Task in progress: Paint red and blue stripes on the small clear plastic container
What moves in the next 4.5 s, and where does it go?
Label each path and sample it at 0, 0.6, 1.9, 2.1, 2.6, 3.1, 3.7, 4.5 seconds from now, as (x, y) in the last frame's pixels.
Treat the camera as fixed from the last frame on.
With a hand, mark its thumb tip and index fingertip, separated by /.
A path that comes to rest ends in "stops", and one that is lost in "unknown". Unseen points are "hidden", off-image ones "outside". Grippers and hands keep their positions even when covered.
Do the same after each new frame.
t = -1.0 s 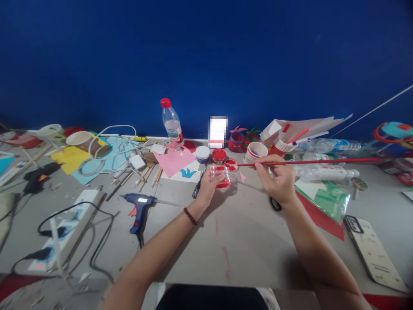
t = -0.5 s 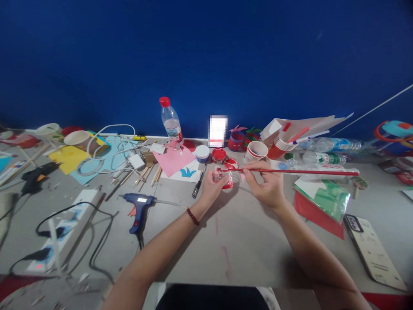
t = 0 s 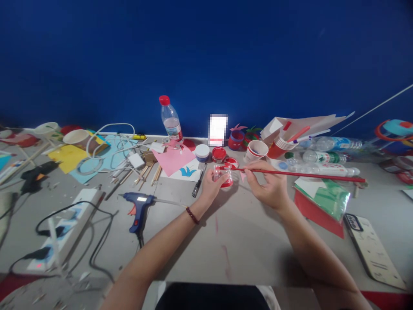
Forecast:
long red paintbrush: (287, 173) (304, 169) (293, 165) (297, 165) (288, 180) (279, 198) (288, 197) (292, 177)
right hand: (249, 171)/(244, 172) (255, 169)/(253, 170) (252, 166)/(249, 169) (256, 164)/(252, 167) (249, 171)/(244, 171) (242, 177)/(236, 178) (243, 179)/(237, 178) (251, 170)/(247, 169)

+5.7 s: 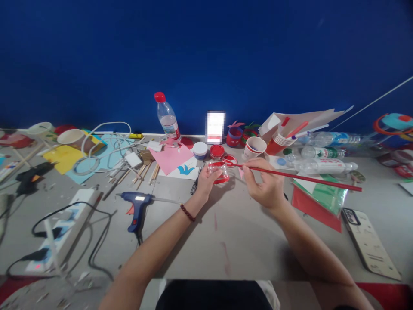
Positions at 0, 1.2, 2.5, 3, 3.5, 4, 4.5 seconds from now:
long red paintbrush: (290, 176) (285, 194) (257, 216) (258, 214) (270, 210) (267, 208) (276, 208)
right hand: (247, 169)/(241, 170) (241, 176)/(236, 177) (230, 184)/(224, 185) (229, 183)/(222, 185) (237, 181)/(229, 182) (233, 180)/(226, 183) (236, 180)/(231, 181)

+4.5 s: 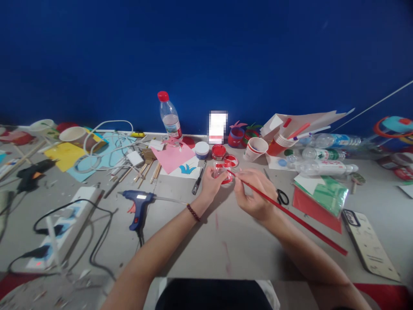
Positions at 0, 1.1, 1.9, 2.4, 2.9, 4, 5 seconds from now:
long red paintbrush: (281, 208) (277, 210) (285, 190) (262, 214) (253, 221) (259, 213) (255, 207)
right hand: (240, 179)/(236, 180) (239, 181)/(233, 181) (246, 172)/(242, 175) (233, 183)/(229, 184) (228, 185)/(222, 190) (231, 183)/(225, 185) (230, 182)/(224, 185)

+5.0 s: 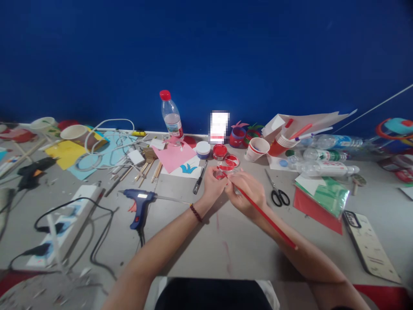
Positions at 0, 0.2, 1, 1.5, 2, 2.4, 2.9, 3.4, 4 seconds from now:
long red paintbrush: (257, 208) (258, 211) (304, 202) (297, 184) (306, 183) (295, 191) (297, 187) (292, 190) (294, 189)
left hand: (228, 178)/(219, 173) (228, 177)/(219, 173) (229, 173)/(219, 172) (230, 173)/(223, 167) (226, 170)/(225, 164) (230, 173)/(223, 167) (229, 171)/(222, 166) (228, 173)/(220, 168) (227, 170)/(219, 168)
right hand: (232, 182)/(226, 185) (233, 183)/(228, 185) (249, 177)/(245, 179) (250, 171)/(246, 173) (256, 169)/(252, 171) (248, 176)/(245, 176) (251, 172)/(248, 174) (247, 175)/(244, 175) (249, 172)/(246, 173)

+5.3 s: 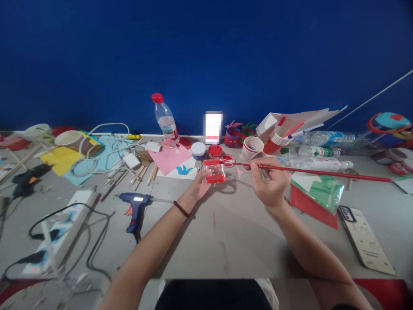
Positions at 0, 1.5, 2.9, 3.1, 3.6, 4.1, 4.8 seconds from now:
long red paintbrush: (303, 171) (297, 170) (276, 198) (273, 206) (277, 194) (280, 177) (256, 220)
left hand: (212, 169)/(217, 168) (220, 170)/(221, 166) stops
right hand: (252, 165)/(250, 166) (250, 165)/(249, 166) (238, 176)/(233, 178) (235, 180)/(229, 181) (238, 175)/(233, 177) (246, 166)/(242, 166) (229, 185)/(221, 185)

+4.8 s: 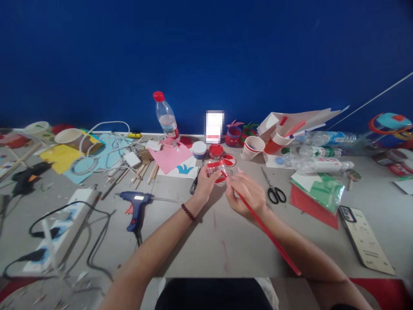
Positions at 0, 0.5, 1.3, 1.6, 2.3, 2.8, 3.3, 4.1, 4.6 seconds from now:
small clear plastic container with red stripes: (217, 172) (216, 173) (215, 174) (214, 174) (223, 170) (223, 169) (225, 168) (224, 170) (221, 170)
long red paintbrush: (258, 220) (238, 225) (259, 211) (266, 207) (288, 198) (266, 175) (261, 179) (256, 174) (287, 173)
right hand: (231, 184)/(224, 184) (219, 190)/(212, 189) (229, 182)/(220, 184) (233, 180)/(226, 181) (260, 165)/(251, 160) (237, 168)/(240, 148) (231, 171)/(234, 151) (236, 165)/(240, 151) (256, 158)/(253, 154)

